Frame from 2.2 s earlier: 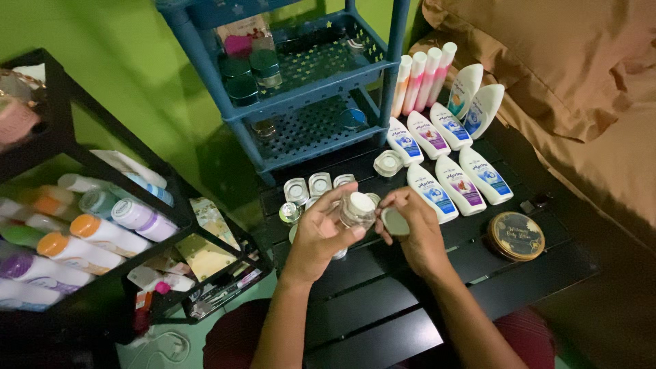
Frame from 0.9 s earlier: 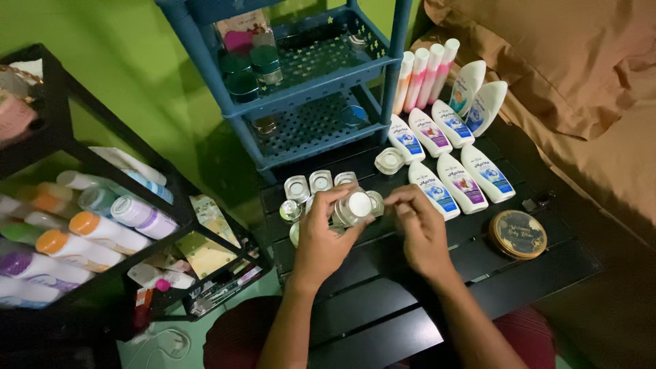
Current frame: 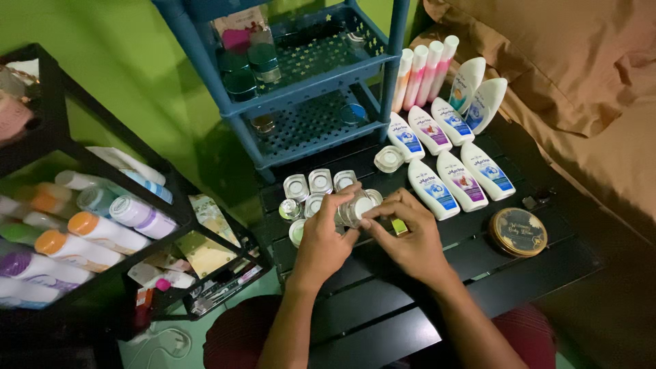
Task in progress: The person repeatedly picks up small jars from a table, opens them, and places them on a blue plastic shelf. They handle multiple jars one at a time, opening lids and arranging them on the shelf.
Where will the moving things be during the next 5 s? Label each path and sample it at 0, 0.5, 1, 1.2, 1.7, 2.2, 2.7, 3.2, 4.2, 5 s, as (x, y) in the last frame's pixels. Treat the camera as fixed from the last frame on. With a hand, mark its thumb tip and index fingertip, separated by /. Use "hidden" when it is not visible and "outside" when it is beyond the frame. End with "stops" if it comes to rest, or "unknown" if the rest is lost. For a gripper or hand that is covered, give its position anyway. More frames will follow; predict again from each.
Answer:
shiny gold jar lid: (398, 227) (393, 226) (414, 216) (418, 220) (415, 219) (414, 222) (412, 222) (410, 222) (399, 231) (393, 223)
white inner jar cap: (365, 208) (369, 216) (391, 205) (408, 196) (410, 196) (410, 197) (407, 199) (404, 199) (385, 212) (370, 213)
left hand: (361, 226)/(349, 196) (366, 232)/(358, 202) (369, 228)/(355, 188) (372, 224)/(353, 195) (375, 228)/(348, 195) (371, 224)/(343, 194) (369, 221)/(346, 193) (361, 218)/(341, 183) (368, 227)/(347, 195) (365, 234)/(365, 196)
right hand: (365, 225)/(369, 215) (373, 230)/(375, 220) (393, 214)/(393, 214) (414, 196)/(407, 203) (423, 196)/(405, 200) (423, 197)/(406, 206) (420, 198)/(404, 212) (418, 198)/(403, 211) (390, 210)/(383, 216) (375, 221)/(376, 218)

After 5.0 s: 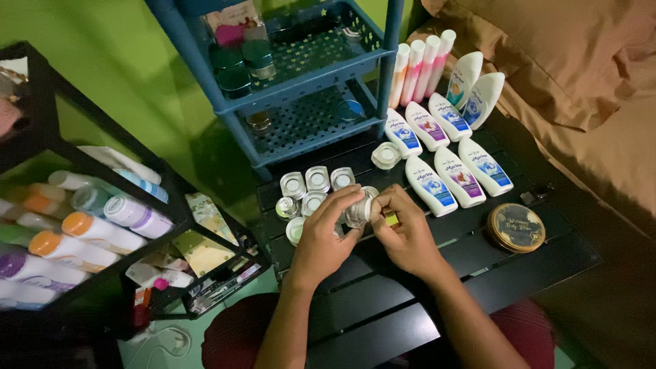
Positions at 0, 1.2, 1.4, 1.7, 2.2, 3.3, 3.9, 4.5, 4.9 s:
small clear cream jar (gold-lidded): (357, 212) (334, 203) (333, 204) (331, 207) (332, 203) (350, 197) (352, 202) stops
shiny gold jar lid: (391, 219) (390, 203) (390, 208) (385, 208) (384, 200) (372, 197) (369, 202) (375, 203) (376, 201)
white inner jar cap: (368, 209) (337, 202) (336, 203) (333, 207) (336, 202) hidden hidden hidden hidden
left hand: (363, 230)/(362, 192) (337, 201)/(345, 184) (333, 199)/(344, 185) (339, 203)/(336, 190) (314, 198)/(335, 181) (356, 212)/(344, 174) (361, 220)/(352, 180) (365, 231)/(360, 186) (368, 227)/(363, 186)
right hand: (373, 217)/(374, 214) (401, 186)/(387, 179) (407, 183)/(379, 191) (397, 189)/(377, 191) (390, 194)/(382, 180) (366, 220)/(370, 182) (368, 227)/(371, 183) (377, 220)/(371, 203) (384, 209)/(369, 203)

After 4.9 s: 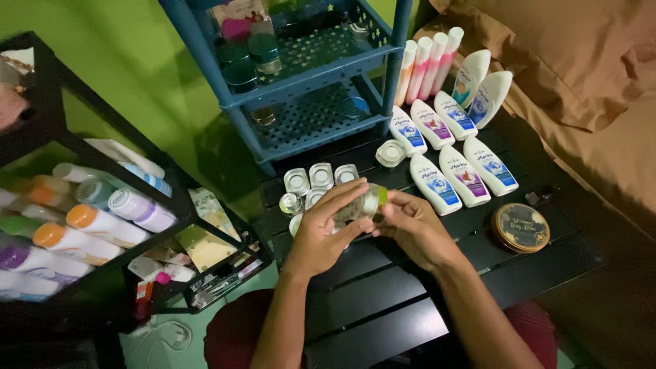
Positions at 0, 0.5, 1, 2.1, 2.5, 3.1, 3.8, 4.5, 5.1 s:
small clear cream jar (gold-lidded): (358, 204) (356, 201) (355, 210) (352, 213) (352, 215) (365, 204) (362, 203) (317, 174) (295, 139)
shiny gold jar lid: (379, 199) (368, 191) (359, 203) (359, 209) (355, 206) (369, 194) (364, 195) (319, 164) (293, 132)
left hand: (370, 225)/(366, 184) (362, 213)/(355, 176) (370, 217)/(355, 183) (349, 196)/(346, 191) (337, 190)/(341, 199) (337, 197)/(338, 202) (331, 196)/(326, 178) (266, 173)/(231, 144) (272, 171)/(242, 132)
right hand: (386, 207)/(372, 201) (367, 218)/(374, 176) (359, 232)/(366, 190) (372, 206)/(360, 188) (351, 232)/(353, 187) (364, 219)/(372, 175) (361, 219)/(367, 176) (317, 184)/(318, 145) (289, 144)/(297, 117)

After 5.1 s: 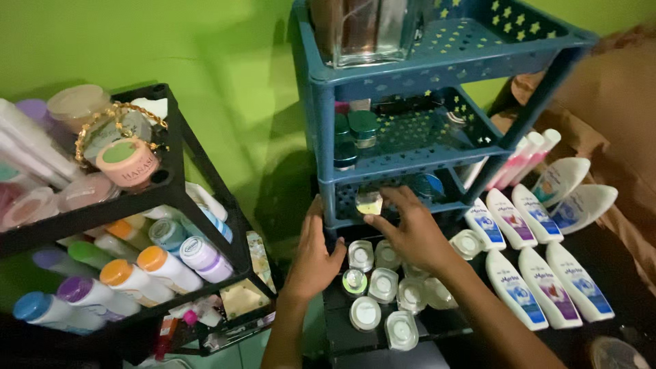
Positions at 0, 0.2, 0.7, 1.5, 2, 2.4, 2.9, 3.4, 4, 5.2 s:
small clear cream jar (gold-lidded): (369, 209) (360, 201) (343, 203) (344, 202) (352, 212) stops
shiny gold jar lid: (369, 202) (359, 194) (342, 193) (343, 192) (351, 202) stops
left hand: (343, 239)/(323, 196) (341, 237)/(321, 193) (342, 235)/(318, 192) (343, 232)/(316, 190) (345, 235)/(317, 196) (350, 248)/(327, 228) (426, 317)/(419, 291) (442, 325)/(438, 298) (413, 300)/(415, 280) (452, 321)/(448, 287)
right hand: (370, 220)/(380, 191) (358, 208)/(367, 178) (342, 206)/(348, 183) (339, 205)/(349, 191) (355, 201)/(359, 190) (410, 252)/(418, 226) (494, 330)/(502, 305) (502, 314)/(504, 319) (487, 318)/(490, 301) (493, 280)/(482, 257)

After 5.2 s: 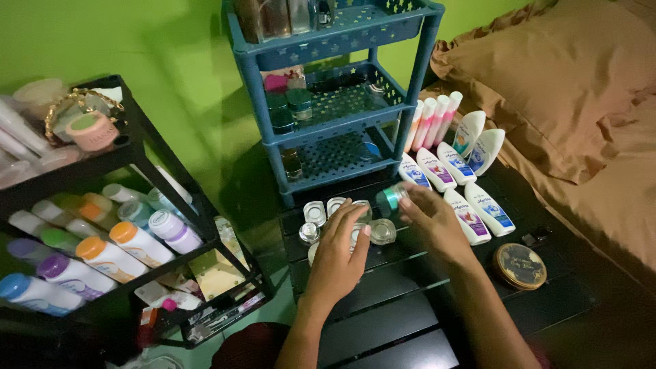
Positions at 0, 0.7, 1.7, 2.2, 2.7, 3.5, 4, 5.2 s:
small clear cream jar (green-lidded): (399, 195) (388, 238) (380, 241) (378, 236) (379, 233) (368, 231) (372, 233) (386, 251)
shiny green jar lid: (387, 200) (393, 229) (388, 232) (395, 234) (395, 232) (385, 230) (391, 231) (434, 233)
left hand: (369, 229)/(365, 206) (388, 257)/(383, 213) (388, 256)/(385, 211) (393, 254)/(384, 208) (392, 250)/(387, 216) (372, 228)/(380, 213) (359, 224)/(379, 219) (392, 272)/(392, 230)
right hand: (406, 202)/(401, 191) (384, 241)/(383, 228) (403, 220)/(390, 244) (400, 226)/(390, 226) (399, 228)/(394, 233) (386, 252)/(390, 212) (390, 248)/(397, 213) (453, 223)/(428, 206)

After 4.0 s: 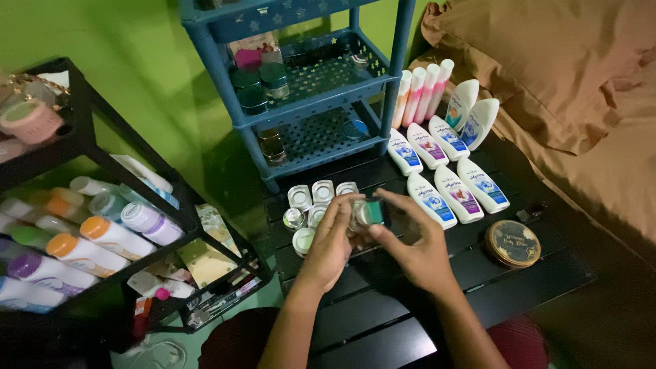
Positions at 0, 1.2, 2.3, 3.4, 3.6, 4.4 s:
small clear cream jar (green-lidded): (360, 214) (374, 232) (365, 215) (385, 237) (384, 237) (377, 232)
shiny green jar lid: (374, 212) (421, 212) (408, 235) (417, 245) (414, 246) (451, 230)
white inner jar cap: hidden (382, 231) (375, 212) hidden hidden (431, 237)
left hand: (341, 206)/(363, 200) (376, 255)/(375, 212) (374, 236)/(370, 196) (386, 258)/(396, 220) (387, 256)/(393, 219) (384, 250)/(374, 214)
right hand: (373, 230)/(380, 193) (441, 201)/(414, 184) (383, 231)/(382, 214) (405, 259)/(407, 243) (406, 262)/(404, 240) (438, 243)/(435, 237)

